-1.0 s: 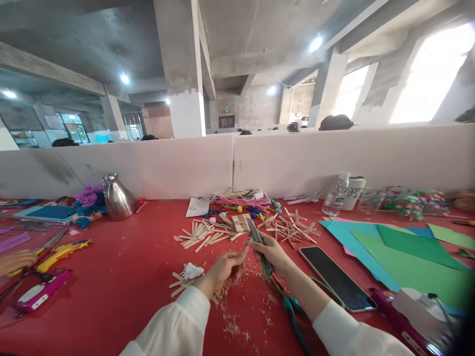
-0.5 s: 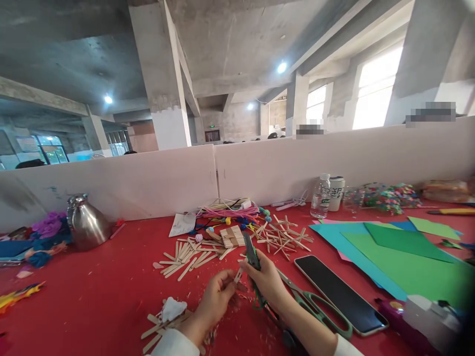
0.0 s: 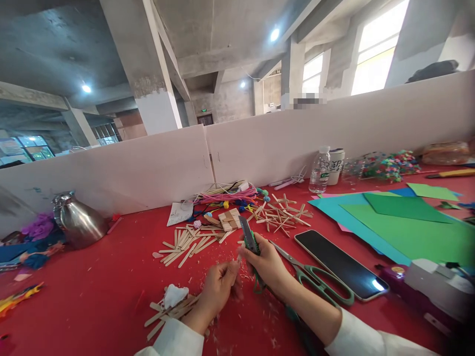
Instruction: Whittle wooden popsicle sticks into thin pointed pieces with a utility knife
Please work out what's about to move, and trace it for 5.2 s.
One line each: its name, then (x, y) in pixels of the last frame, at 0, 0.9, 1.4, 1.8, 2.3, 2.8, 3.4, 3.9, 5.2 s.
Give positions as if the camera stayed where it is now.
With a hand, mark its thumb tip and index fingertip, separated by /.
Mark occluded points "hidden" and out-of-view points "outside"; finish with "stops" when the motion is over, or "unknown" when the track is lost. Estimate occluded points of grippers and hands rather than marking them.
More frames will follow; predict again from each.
green utility knife: (251, 243) (239, 270) (239, 270) (239, 271) stops
wooden popsicle stick: (238, 261) (215, 247) (219, 247) (219, 248) (220, 248) (220, 248) (221, 249) (224, 250) (218, 247)
left hand: (236, 258)/(236, 282) (220, 253)/(222, 262) (223, 257)/(224, 268) (224, 258)/(225, 269) (224, 257)/(224, 271) (225, 258)/(225, 270) (225, 259)/(226, 269) (227, 259)/(226, 270) (221, 254)/(223, 268)
right hand: (239, 248)/(243, 244) (240, 278)/(232, 269) (237, 277)/(232, 277) (237, 280)/(233, 281) (238, 280)/(232, 277) (238, 279)/(232, 277) (239, 278)/(233, 279) (247, 282)/(240, 279) (241, 276)/(243, 284)

